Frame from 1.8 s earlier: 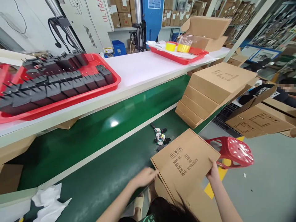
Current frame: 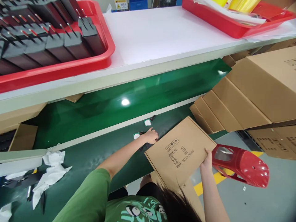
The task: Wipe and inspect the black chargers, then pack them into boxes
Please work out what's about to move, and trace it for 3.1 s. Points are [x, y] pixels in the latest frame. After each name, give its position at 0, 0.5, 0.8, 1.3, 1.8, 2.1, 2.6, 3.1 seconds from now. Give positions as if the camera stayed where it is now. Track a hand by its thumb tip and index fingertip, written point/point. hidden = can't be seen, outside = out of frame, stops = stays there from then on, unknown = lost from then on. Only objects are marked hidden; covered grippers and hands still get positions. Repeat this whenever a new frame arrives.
closed printed cardboard box: [180, 153] [181, 152] [182, 148] [184, 143] [177, 132] [179, 130] [178, 128] [179, 127]
pile of small black and white scraps: [145, 136] [143, 140] [142, 143] [139, 143] [137, 142] [137, 142] [137, 142] [140, 141]
left hand: [157, 141]/[158, 138] [153, 128]/[153, 123] [150, 134]/[150, 129] [148, 137]/[148, 132] [153, 150]/[151, 145] [162, 148]/[160, 141] [116, 189]/[118, 185] outside

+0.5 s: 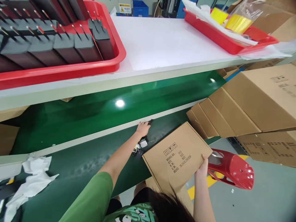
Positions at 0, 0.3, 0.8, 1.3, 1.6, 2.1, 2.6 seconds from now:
closed printed cardboard box: [177, 157] [179, 153] [181, 148] [174, 137] [176, 134] [176, 132] [177, 131]
pile of small black and white scraps: [141, 144] [139, 147] [136, 147] [134, 146] [134, 146] [134, 146] [137, 146]
left hand: [151, 132]/[151, 127] [148, 138]/[148, 133] [145, 141]/[145, 136] [151, 155]/[149, 149] [160, 153]/[158, 146] [110, 198]/[112, 193] outside

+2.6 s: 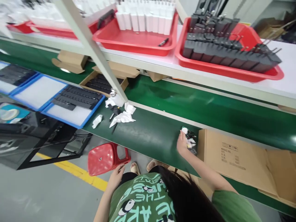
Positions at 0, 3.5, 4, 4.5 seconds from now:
pile of small black and white scraps: [190, 139] [166, 149] stops
open empty cardboard box: hidden [127, 193] [115, 182] [145, 156]
left hand: [127, 166]/[125, 165] [111, 179]/[120, 177] [108, 149]/[115, 144] unknown

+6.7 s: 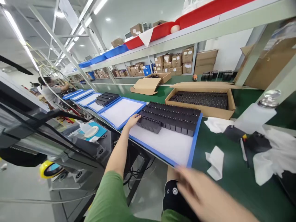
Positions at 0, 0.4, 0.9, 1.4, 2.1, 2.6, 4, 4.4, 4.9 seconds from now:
row of black chargers: [149, 124] [164, 133] [182, 145] [230, 173] [236, 183] [240, 180] [235, 178] stops
small white wiping cloth: [215, 162] [215, 162] [215, 162] [215, 162] [215, 162] [215, 162] hidden [266, 98] outside
white plastic bottle with metal pump cap: [255, 115] [255, 115] [255, 115] [255, 115] [255, 115] [255, 115] [255, 115] [255, 115] [269, 102]
left hand: [142, 117]/[141, 116] [155, 136]/[156, 125] [176, 152]/[177, 136] [219, 176]/[219, 159] [213, 185]/[224, 157] [217, 183]/[228, 155] [198, 165]/[200, 147] [238, 128]/[239, 117] [272, 111]/[263, 103]
right hand: [170, 153]/[170, 146] [169, 139]/[173, 127] [198, 164]/[201, 142] [250, 195]/[253, 174] outside outside unknown

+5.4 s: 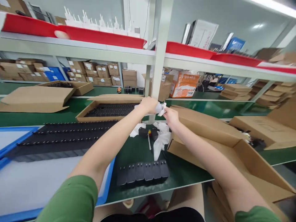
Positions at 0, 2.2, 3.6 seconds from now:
row of black chargers: [142, 173] [143, 171] [146, 165]
small white wiping cloth: [162, 110] [156, 166] hidden
white plastic bottle with metal pump cap: [153, 108] [149, 118] [149, 118]
left hand: [156, 111]/[155, 106] [122, 191]/[127, 153] [140, 179]/[142, 149]
right hand: [163, 104]/[162, 105] [161, 189]/[154, 170] unknown

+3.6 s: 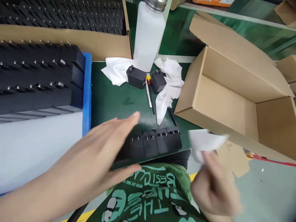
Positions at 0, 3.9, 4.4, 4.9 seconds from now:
small white wiping cloth: hidden [174, 143] [175, 142] [191, 144]
left hand: [137, 160]/[137, 117] [169, 140]/[171, 127] [168, 137]/[171, 126] [170, 140]/[171, 127]

